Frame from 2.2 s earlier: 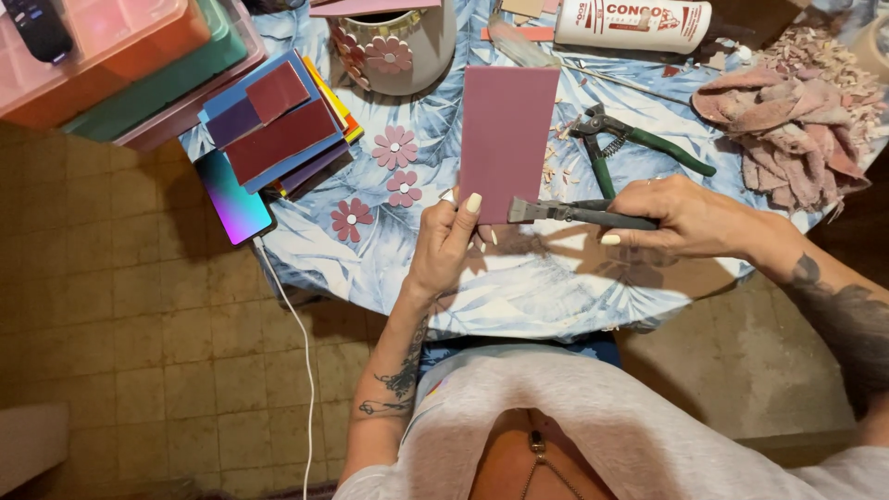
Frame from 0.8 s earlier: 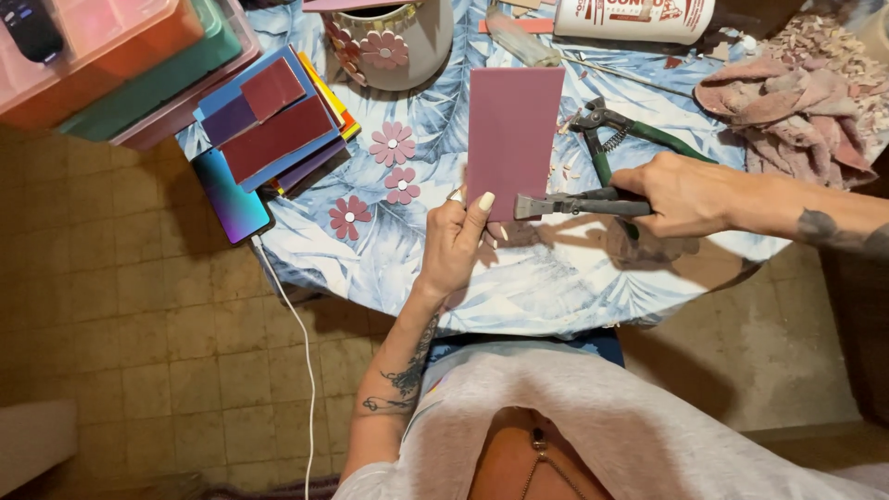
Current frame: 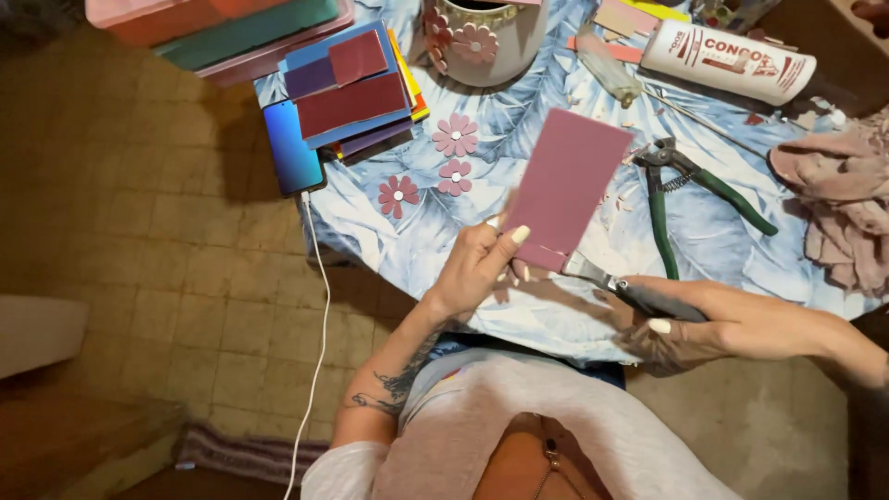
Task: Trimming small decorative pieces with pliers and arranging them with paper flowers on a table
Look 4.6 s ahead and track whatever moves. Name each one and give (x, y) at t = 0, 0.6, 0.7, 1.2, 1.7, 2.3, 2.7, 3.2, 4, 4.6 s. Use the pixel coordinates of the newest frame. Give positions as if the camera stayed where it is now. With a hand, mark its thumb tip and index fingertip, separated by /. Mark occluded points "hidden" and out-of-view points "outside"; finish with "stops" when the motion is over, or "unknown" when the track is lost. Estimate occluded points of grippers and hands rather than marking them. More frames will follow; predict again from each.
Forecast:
large pink rectangular tile: (568, 183) (357, 74) (357, 71) outside outside outside stops
black-handled pliers: (628, 290) (650, 288) (654, 285) (659, 273) (694, 252) (731, 112) (741, 120) stops
green-handled tile nippers: (678, 178) (678, 178) (678, 178) (678, 178) (678, 178) (678, 178) (679, 176) (737, 152) (667, 198) (611, 217)
narrow pink tile strip: (540, 257) hidden hidden hidden (480, 23) (504, 89) (559, 194) (529, 216) (527, 226) (535, 227)
left hand: (522, 231)/(529, 265) (340, 96)/(338, 115) (340, 100)/(345, 100) outside/(463, 46) (465, 3)/(466, 44) (492, 89)/(493, 106) (552, 200)/(557, 199) (521, 214)/(522, 222) (517, 224)/(524, 228) (532, 223)/(543, 221)
right hand: (659, 328)/(627, 281) (685, 333)/(648, 323) (684, 328)/(649, 319) (692, 317)/(652, 286) (723, 300)/(684, 288) (735, 139)/(755, 93) (658, 200)/(681, 209) (753, 201)/(747, 198) (659, 217)/(662, 214) (648, 230)/(650, 227)

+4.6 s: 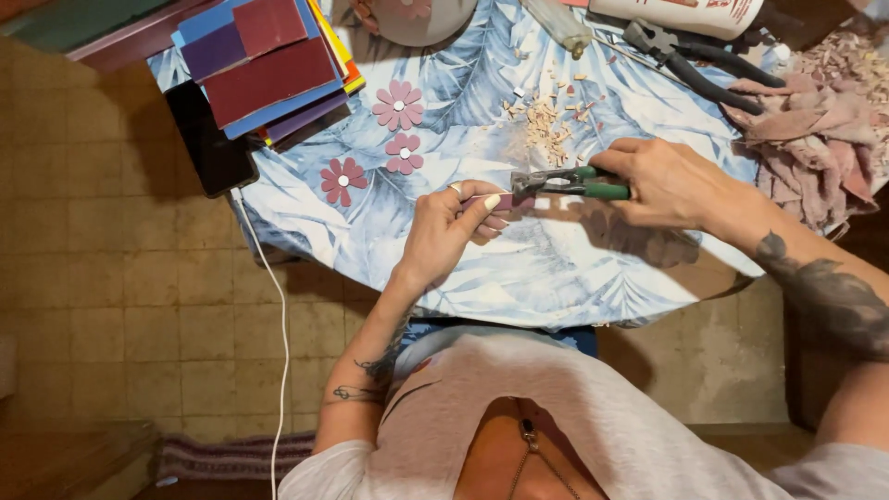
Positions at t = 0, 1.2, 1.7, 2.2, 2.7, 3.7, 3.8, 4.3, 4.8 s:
green-handled tile nippers: (572, 182) (609, 169) (669, 166) (631, 182) (659, 149) (584, 118) stops
narrow pink tile strip: (495, 203) (497, 166) outside hidden hidden outside stops
small pink tile piece: hidden (539, 216) (539, 216) (539, 216) (535, 180) (524, 92) (526, 92) (531, 102) (533, 106)
left hand: (491, 198)/(503, 193) (490, 174)/(497, 165) (565, 2)/outside (546, 182)/(541, 180) (533, 215)/(540, 205) (522, 94)/(523, 72) (532, 94)/(533, 72) (530, 99)/(530, 79) (536, 103)/(538, 84)
right hand: (611, 191)/(613, 187) (607, 198)/(613, 168) (632, 191)/(631, 202) (617, 218)/(625, 189) (634, 173)/(636, 155) (609, 150)/(601, 104) (608, 151)/(599, 105) (609, 137)/(606, 111) (609, 138)/(613, 122)

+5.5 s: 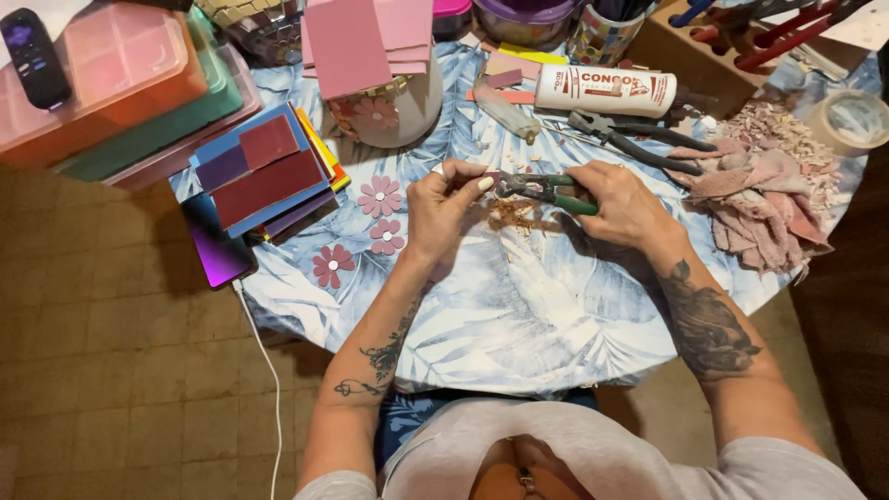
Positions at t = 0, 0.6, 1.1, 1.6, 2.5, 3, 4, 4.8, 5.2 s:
left hand: (489, 180)/(483, 165) (488, 182)/(484, 168) (487, 181)/(489, 168) (491, 187)/(492, 174) (487, 187)/(493, 172) (486, 191)/(497, 176) (480, 199)/(491, 193) (489, 181)/(481, 170) (490, 182)/(482, 169)

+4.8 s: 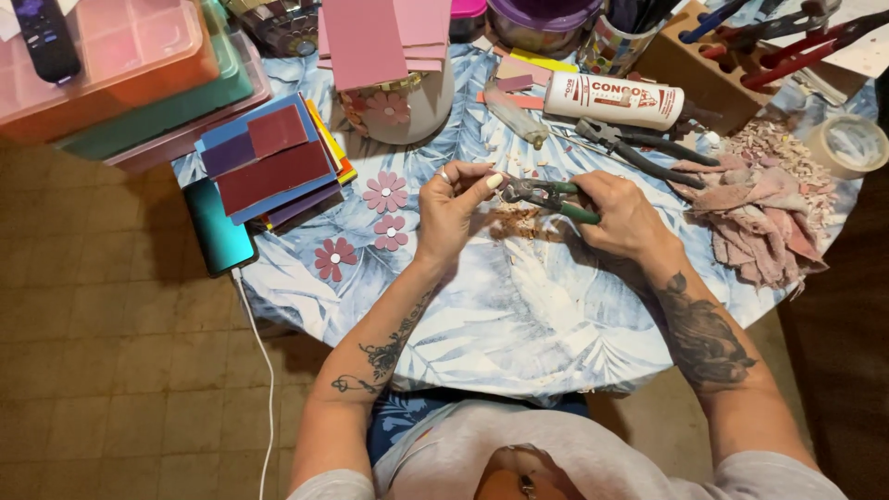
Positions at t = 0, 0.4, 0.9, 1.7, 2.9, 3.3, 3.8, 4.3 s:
left hand: (499, 180)/(491, 169) (499, 181)/(493, 169) (499, 184)/(494, 171) (482, 166)/(492, 168) (496, 190)/(494, 205) stops
right hand: (567, 208)/(568, 190) (567, 206)/(567, 183) (577, 208)/(582, 197) (573, 213)/(573, 199) (570, 222)/(564, 195) (573, 215)/(570, 200) (572, 214)/(568, 197) (572, 214)/(578, 208)

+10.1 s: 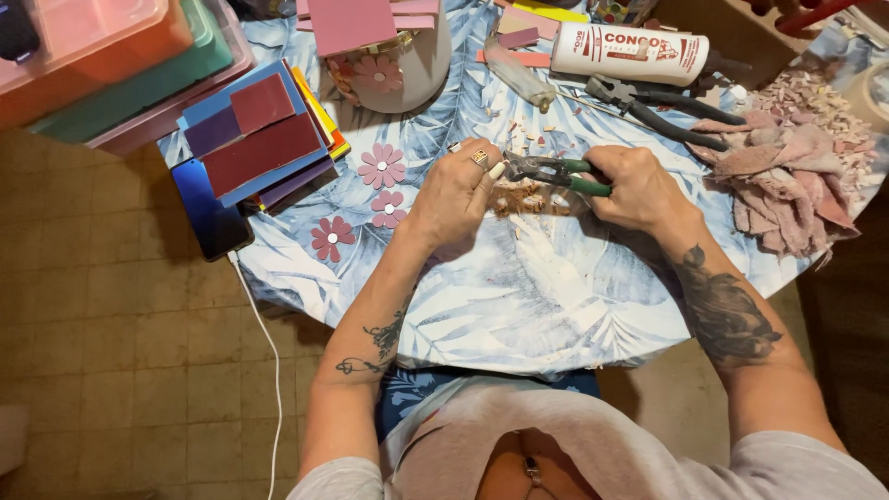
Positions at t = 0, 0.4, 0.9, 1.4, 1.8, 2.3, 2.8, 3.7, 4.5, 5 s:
green-handled tile nippers: (557, 172) (554, 174) (546, 172) (554, 175) (555, 175) (557, 175) (557, 176) (555, 178) (595, 156) (589, 164)
small pink tile piece: (503, 165) (501, 159) (496, 154) (501, 160) (506, 163) (507, 164) (508, 165) (507, 165) (543, 183) (543, 186)
left hand: (497, 168)/(496, 180) (491, 156)/(493, 174) (484, 151)/(486, 176) (493, 156)/(492, 178) (498, 157)/(495, 179) (500, 160)/(496, 180) (501, 160)/(497, 179) (499, 160)/(496, 181) (531, 183)/(521, 205) (531, 185)/(515, 208)
right hand: (581, 180)/(587, 174) (571, 188)/(569, 163) (564, 186)/(564, 166) (569, 187)/(567, 167) (580, 180)/(578, 171) (576, 183)/(573, 162) (576, 183)/(573, 168) (575, 183)/(573, 171) (545, 188)/(550, 172) (540, 195)/(547, 174)

